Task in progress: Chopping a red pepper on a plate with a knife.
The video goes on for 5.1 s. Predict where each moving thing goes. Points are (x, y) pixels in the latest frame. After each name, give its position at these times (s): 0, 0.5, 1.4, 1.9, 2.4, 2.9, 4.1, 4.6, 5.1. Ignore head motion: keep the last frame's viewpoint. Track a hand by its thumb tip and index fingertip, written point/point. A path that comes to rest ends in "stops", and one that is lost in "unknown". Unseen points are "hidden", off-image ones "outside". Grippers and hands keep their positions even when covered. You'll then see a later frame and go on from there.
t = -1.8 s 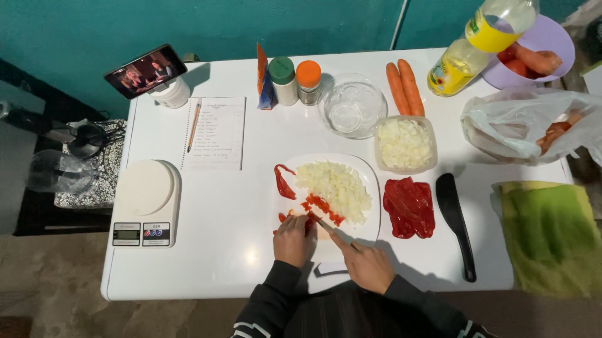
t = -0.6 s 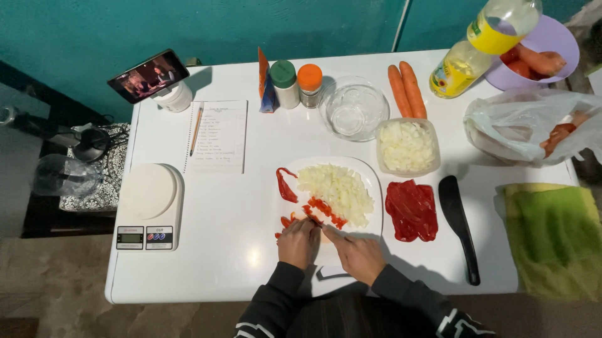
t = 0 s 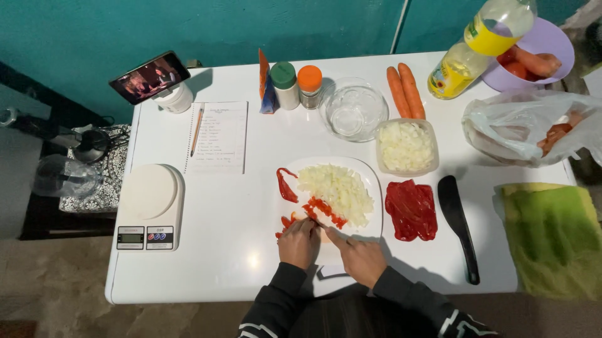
right hand: (346, 250)/(332, 225) (357, 258)/(341, 230) (345, 258)/(332, 233) (337, 247)/(323, 224) (337, 247)/(322, 222) (344, 255)/(327, 229) (350, 235)/(332, 217) (347, 262)/(332, 236) (342, 252)/(325, 227)

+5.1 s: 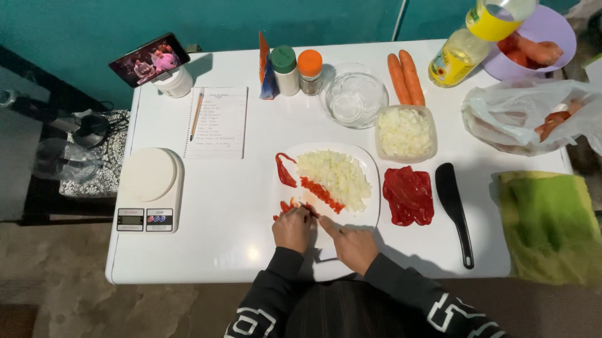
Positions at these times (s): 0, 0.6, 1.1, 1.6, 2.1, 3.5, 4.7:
small kitchen knife: (318, 217) (332, 228) (328, 210) (333, 227) (339, 226) (333, 225) (335, 220)
left hand: (310, 217)/(305, 216) (311, 219)/(308, 215) (308, 216)/(307, 213) (307, 218)/(306, 212) (302, 215)/(299, 214) (316, 213)/(313, 209) (312, 209)/(311, 203)
right hand: (339, 239)/(323, 215) (352, 247)/(336, 223) (349, 235)/(334, 210) (356, 245)/(338, 220) (356, 247)/(344, 223) (344, 242)/(334, 219) (344, 237)/(334, 215)

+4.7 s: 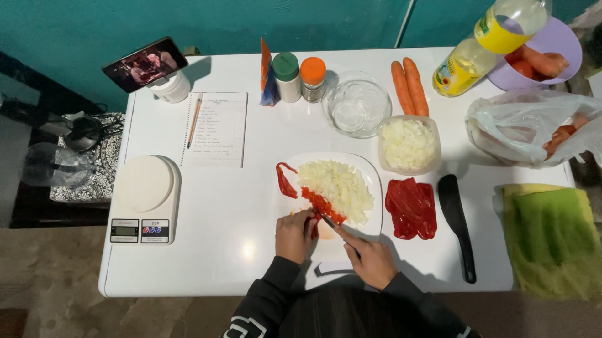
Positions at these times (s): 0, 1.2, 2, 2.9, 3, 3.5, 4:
small kitchen knife: (337, 229) (327, 225) (337, 230) (327, 228) (324, 225) (320, 221) (328, 230)
left hand: (314, 218)/(312, 211) (318, 222)/(314, 226) (316, 221)/(313, 218) (313, 223)/(309, 225) stops

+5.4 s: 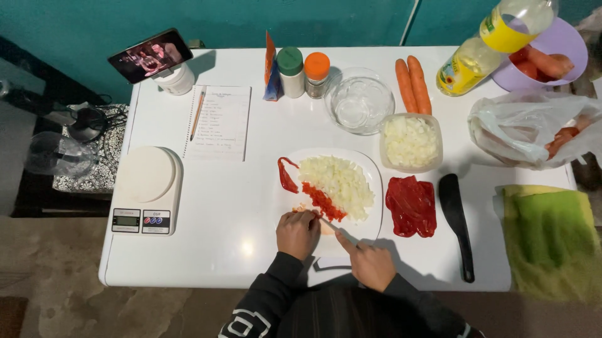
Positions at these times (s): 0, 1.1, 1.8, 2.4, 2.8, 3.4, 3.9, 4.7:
small kitchen knife: (334, 228) (319, 221) (338, 230) (328, 229) (323, 223) (317, 220) (330, 225) (340, 239)
right hand: (355, 254)/(338, 230) (339, 244)/(325, 219) (360, 256)/(343, 232) (346, 254)/(334, 225) (339, 248)/(327, 224) (339, 247)/(323, 222) (355, 249)/(335, 223) (357, 251)/(342, 228)

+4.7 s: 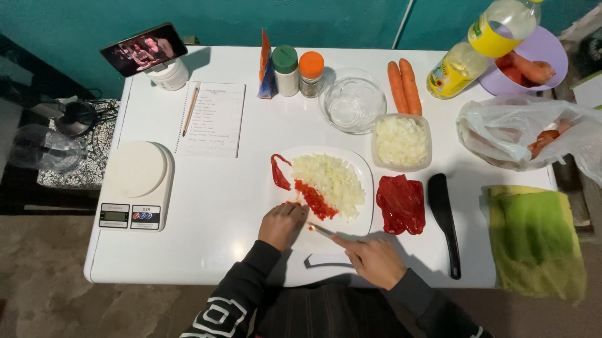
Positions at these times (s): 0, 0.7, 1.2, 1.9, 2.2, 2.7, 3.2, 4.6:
small kitchen knife: (333, 237) (340, 235) (335, 253) (317, 221) (311, 216) (310, 216) (319, 215) (312, 216)
right hand: (350, 248)/(335, 225) (357, 253)/(341, 234) (355, 267)/(335, 253) (333, 243)/(322, 218) (329, 237)/(316, 213) (332, 242)/(319, 215) (340, 241)/(323, 215) (337, 245)/(320, 218)

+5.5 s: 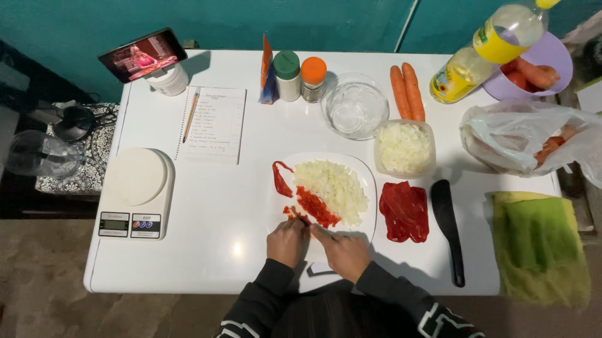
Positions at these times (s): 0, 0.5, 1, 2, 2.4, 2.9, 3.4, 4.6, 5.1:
small kitchen knife: (309, 224) (320, 229) (320, 232) (331, 244) (320, 236) (311, 229) (320, 224) (317, 227) (328, 235)
bunch of red pepper strips: (294, 219) (293, 219) (299, 223) (302, 229) (296, 226) (295, 225) (294, 230) stops
right hand: (331, 248)/(315, 224) (345, 254)/(327, 230) (339, 255)/(324, 232) (351, 270)/(332, 239) (339, 258)/(324, 234) (328, 253)/(314, 225) (340, 246)/(324, 221) (339, 252)/(320, 227) (346, 251)/(334, 229)

